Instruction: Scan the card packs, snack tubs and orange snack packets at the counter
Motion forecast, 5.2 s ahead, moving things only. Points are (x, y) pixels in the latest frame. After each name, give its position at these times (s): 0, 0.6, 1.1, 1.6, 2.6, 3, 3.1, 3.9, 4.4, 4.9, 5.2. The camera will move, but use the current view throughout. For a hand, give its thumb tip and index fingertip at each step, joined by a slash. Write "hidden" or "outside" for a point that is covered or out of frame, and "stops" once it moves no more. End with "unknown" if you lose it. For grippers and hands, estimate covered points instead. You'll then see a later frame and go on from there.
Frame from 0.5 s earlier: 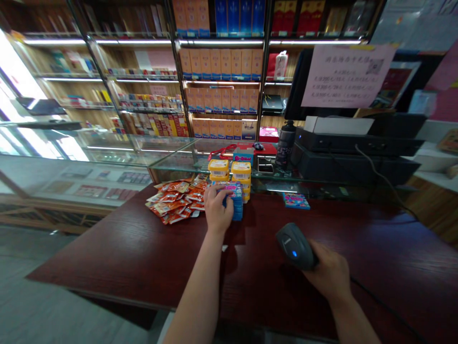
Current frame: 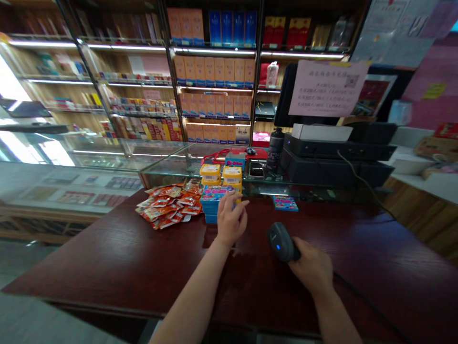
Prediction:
blue and pink card pack: (286, 204) (286, 204) (270, 205) (260, 197) (253, 204) (259, 199) (259, 192) (218, 192) (218, 189) (215, 188) (214, 191)
left hand: (242, 209)/(249, 203) (280, 214)/(286, 206) (277, 214)/(265, 203) (259, 197)/(260, 199) (256, 209)/(250, 204) (263, 205)/(255, 199) (262, 198)/(253, 191) (219, 206)/(228, 196) (224, 201)/(226, 196) (219, 205)/(224, 195) (218, 226)/(228, 218)

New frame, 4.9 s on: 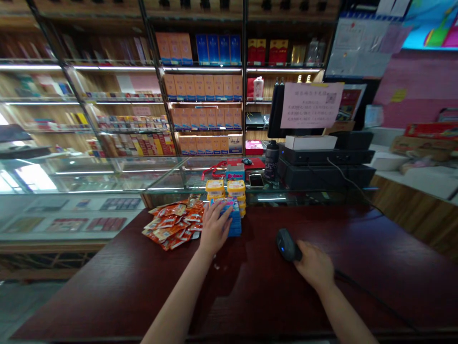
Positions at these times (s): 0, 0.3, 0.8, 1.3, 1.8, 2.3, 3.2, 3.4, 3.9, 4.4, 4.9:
gray barcode scanner: (288, 245) (288, 243) (308, 255) (306, 253) (309, 237) (308, 235) (312, 236) (312, 235) (311, 236) (310, 235) (310, 239)
blue and pink card pack: (225, 204) (225, 207) (226, 206) (261, 198) (270, 205) (268, 206) (279, 219) (279, 218) (283, 207) (288, 208) (288, 208)
left hand: (230, 219)/(235, 209) (232, 239)/(241, 230) (232, 220)/(239, 208) (252, 207)/(255, 204) (272, 212)/(263, 211) (269, 214)/(263, 212) (284, 230)/(281, 220) (276, 227)/(271, 219) (277, 214)/(276, 212) (278, 214)/(279, 210) (244, 219)/(247, 204)
right hand: (301, 257)/(298, 250) (301, 258)/(300, 249) (321, 268)/(320, 264) (321, 268)/(319, 259) (312, 250)/(313, 245) (303, 245)/(304, 236) (319, 246)/(319, 239) (319, 247)/(319, 240) (319, 246)/(318, 239) (318, 247)/(318, 241) (317, 249)/(318, 246)

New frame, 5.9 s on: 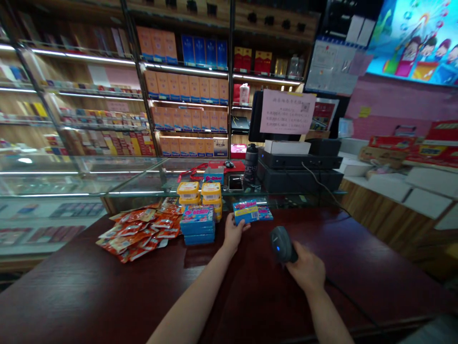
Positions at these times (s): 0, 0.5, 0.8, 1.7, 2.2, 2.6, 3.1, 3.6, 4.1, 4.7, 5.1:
blue and pink card pack: (246, 212) (244, 211) (245, 211) (261, 202) (261, 210) stops
blue and pink card pack: (197, 214) (197, 214) (197, 214) (197, 214) (197, 214) (197, 214) (197, 214) (198, 217) (220, 220) (249, 207) (248, 209)
left hand: (246, 218)/(239, 216) (245, 217)/(238, 214) (245, 217)/(239, 214) (260, 210)/(263, 208) (256, 218)/(255, 213) (258, 217)/(256, 212) (250, 224)/(256, 216) (216, 233)/(217, 216) (214, 233)/(224, 225) (250, 212)/(242, 210) (247, 216)/(242, 212)

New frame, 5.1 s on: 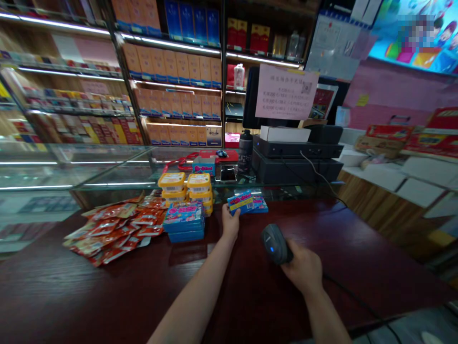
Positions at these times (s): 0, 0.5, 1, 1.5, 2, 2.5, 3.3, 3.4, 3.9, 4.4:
blue and pink card pack: (240, 203) (242, 204) (240, 202) (255, 195) (256, 202) (257, 199) (256, 203) stops
blue and pink card pack: (184, 213) (184, 213) (184, 213) (184, 213) (184, 213) (184, 213) (184, 213) (184, 213) (206, 219) (242, 199)
left hand: (240, 209)/(234, 205) (241, 209)/(234, 205) (239, 207)/(231, 203) (250, 203)/(253, 198) (255, 213)/(254, 201) (252, 207)/(251, 204) (208, 225)/(207, 208) (204, 227)/(198, 209) (202, 234)/(212, 225) (239, 208)/(234, 209)
right hand: (286, 255)/(283, 246) (284, 258)/(281, 250) (289, 252)/(286, 236) (290, 249)/(288, 237) (291, 251)/(287, 238) (290, 251)/(286, 240) stops

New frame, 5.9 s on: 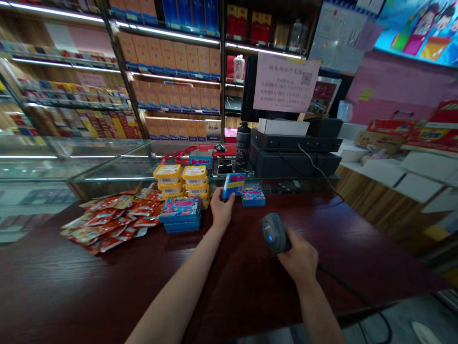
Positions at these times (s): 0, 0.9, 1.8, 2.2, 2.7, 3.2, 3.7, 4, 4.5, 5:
blue and pink card pack: (235, 185) (252, 191) stops
blue and pink card pack: (180, 207) (180, 207) (180, 207) (180, 207) (191, 209) (232, 194) stops
left hand: (235, 193)/(230, 191) (248, 199)/(246, 196) (227, 211)/(231, 205) (201, 222)/(197, 204) (194, 222)/(205, 209) (220, 202)/(220, 198) (232, 202)/(225, 203) stops
right hand: (282, 243)/(281, 232) (285, 240)/(283, 228) (283, 242)/(283, 232) (282, 244)/(284, 233) (281, 245)/(285, 236) (281, 244)/(281, 234) (279, 246)/(276, 236) (277, 249)/(276, 241) (277, 250)/(276, 241) (280, 245)/(280, 235)

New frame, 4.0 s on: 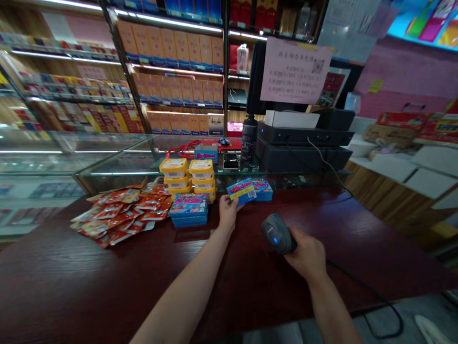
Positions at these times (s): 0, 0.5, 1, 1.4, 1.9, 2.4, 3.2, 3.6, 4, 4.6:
gray barcode scanner: (279, 234) (279, 234) (282, 229) (285, 227) (286, 227) (284, 227) (284, 230) (285, 230) (286, 230) (282, 232)
blue and pink card pack: (242, 192) (244, 192) (241, 191) (252, 173) (260, 184) stops
blue and pink card pack: (189, 204) (189, 204) (189, 204) (189, 204) (189, 204) (189, 204) (189, 204) (189, 204) (204, 202) (244, 195)
left hand: (239, 197)/(232, 198) (240, 197)/(234, 197) (238, 195)/(232, 195) (247, 180)/(246, 174) (259, 195)/(261, 187) (254, 191)/(254, 191) (229, 210)/(235, 204) (210, 214)/(210, 198) (212, 212)/(223, 198) (236, 198)/(232, 198)
right hand: (286, 243)/(285, 236) (286, 244)/(285, 236) (290, 239)/(288, 230) (293, 236)/(292, 226) (294, 236)/(291, 226) (294, 236)/(291, 228) (291, 238)/(291, 230) (291, 240)/(292, 232) (290, 239)/(292, 232) (288, 240)/(288, 231)

